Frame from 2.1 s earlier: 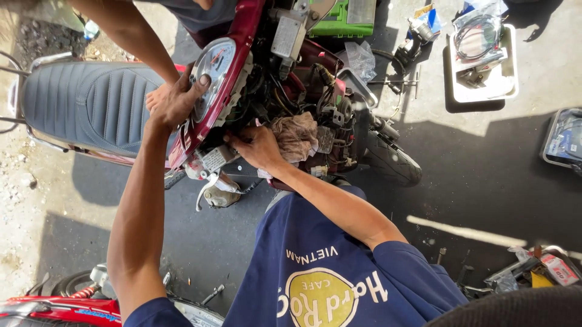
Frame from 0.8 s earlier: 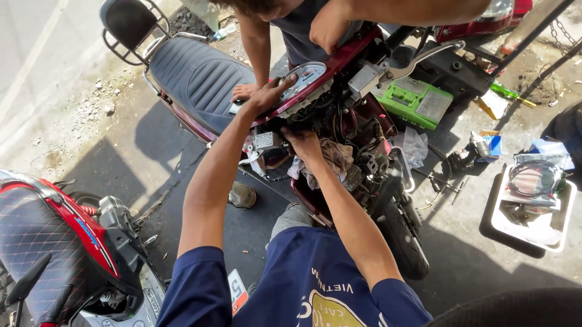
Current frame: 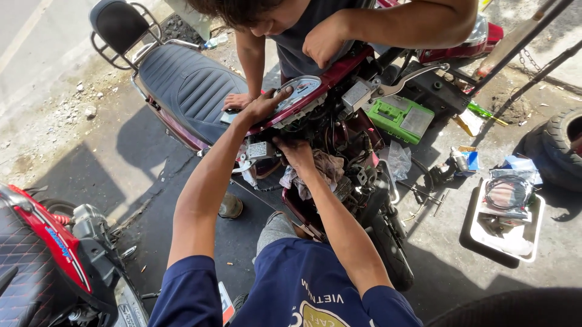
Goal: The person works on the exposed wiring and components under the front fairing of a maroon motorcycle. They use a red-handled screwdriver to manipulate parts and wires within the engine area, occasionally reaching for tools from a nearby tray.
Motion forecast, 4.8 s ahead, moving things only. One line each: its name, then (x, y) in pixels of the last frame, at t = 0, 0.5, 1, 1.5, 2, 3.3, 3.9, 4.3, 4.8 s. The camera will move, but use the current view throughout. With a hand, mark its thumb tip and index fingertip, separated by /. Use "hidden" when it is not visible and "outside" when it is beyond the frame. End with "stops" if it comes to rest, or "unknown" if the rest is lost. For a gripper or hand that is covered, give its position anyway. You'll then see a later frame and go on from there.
left hand: (290, 89)/(279, 93) (290, 88)/(281, 93) (289, 90)/(278, 93) (289, 89)/(278, 95) (280, 80)/(275, 93) (299, 181)/(302, 173) (362, 306)/(361, 289) (356, 272)/(350, 265) (348, 270)/(342, 269)
right hand: (275, 137)/(279, 148) (276, 139)/(281, 151) (277, 139)/(282, 150) (278, 141)/(281, 150) (281, 139)/(278, 149) (311, 190)/(314, 179) outside outside (497, 319)/(497, 315)

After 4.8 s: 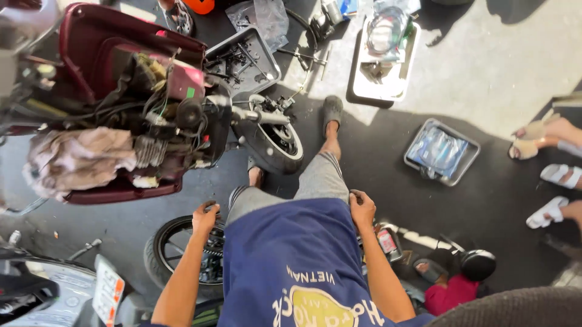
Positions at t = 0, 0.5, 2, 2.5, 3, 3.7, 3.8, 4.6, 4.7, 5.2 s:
small metal wrench: hidden hidden (245, 70) (238, 79) (254, 77) (299, 211) (295, 203) (196, 181) (148, 151) hidden
left hand: (217, 205)/(215, 203) (280, 161)/(273, 160) unknown
right hand: (352, 193)/(352, 189) (279, 62)/(284, 64) (245, 60)/(242, 60) (239, 80)/(240, 81) (254, 77)/(257, 79) (296, 202)/(297, 211) (291, 193)/(293, 200) (187, 166)/(189, 162) (145, 137)/(149, 130) (25, 82)/(33, 71)

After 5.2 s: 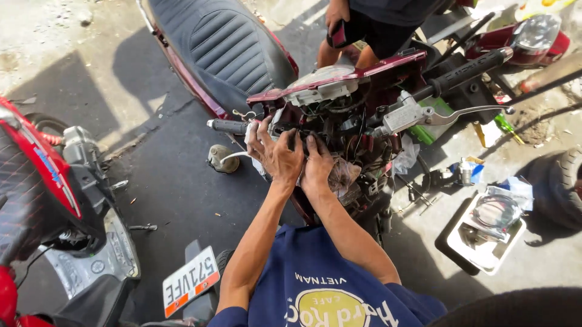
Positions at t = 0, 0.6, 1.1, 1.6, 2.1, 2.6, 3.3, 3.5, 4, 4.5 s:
left hand: (295, 135)/(293, 133) (296, 134)/(294, 130) (298, 135)/(295, 131) (301, 157)/(297, 146) (304, 164)/(298, 143) (297, 157)/(297, 146) (306, 150)/(304, 144) stops
right hand: (310, 137)/(313, 133) (306, 131)/(305, 127) (306, 133)/(303, 124) (317, 144)/(308, 138) (311, 137)/(301, 141) (308, 134)/(304, 138) (316, 137)/(305, 148) stops

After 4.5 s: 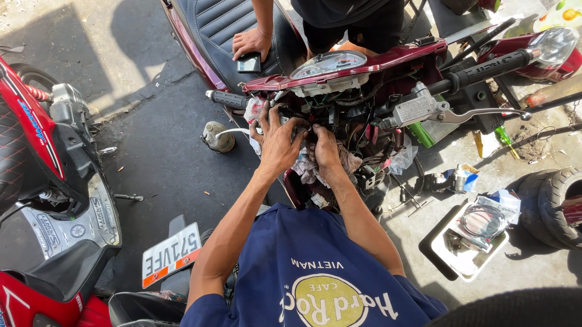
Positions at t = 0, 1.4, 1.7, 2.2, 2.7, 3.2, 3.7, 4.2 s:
left hand: (306, 133)/(303, 127) (300, 140)/(297, 131) (299, 137)/(297, 133) (299, 138)/(297, 131) (299, 138)/(296, 129) (298, 138)/(296, 126) (298, 141)/(295, 125) (301, 146)/(307, 120)
right hand: (318, 122)/(310, 135) (310, 146)/(311, 134) (306, 139)/(307, 130) (305, 135)/(306, 137) (302, 133)/(306, 132) (302, 133)/(306, 133) (303, 131)/(306, 136) (312, 124)/(311, 146)

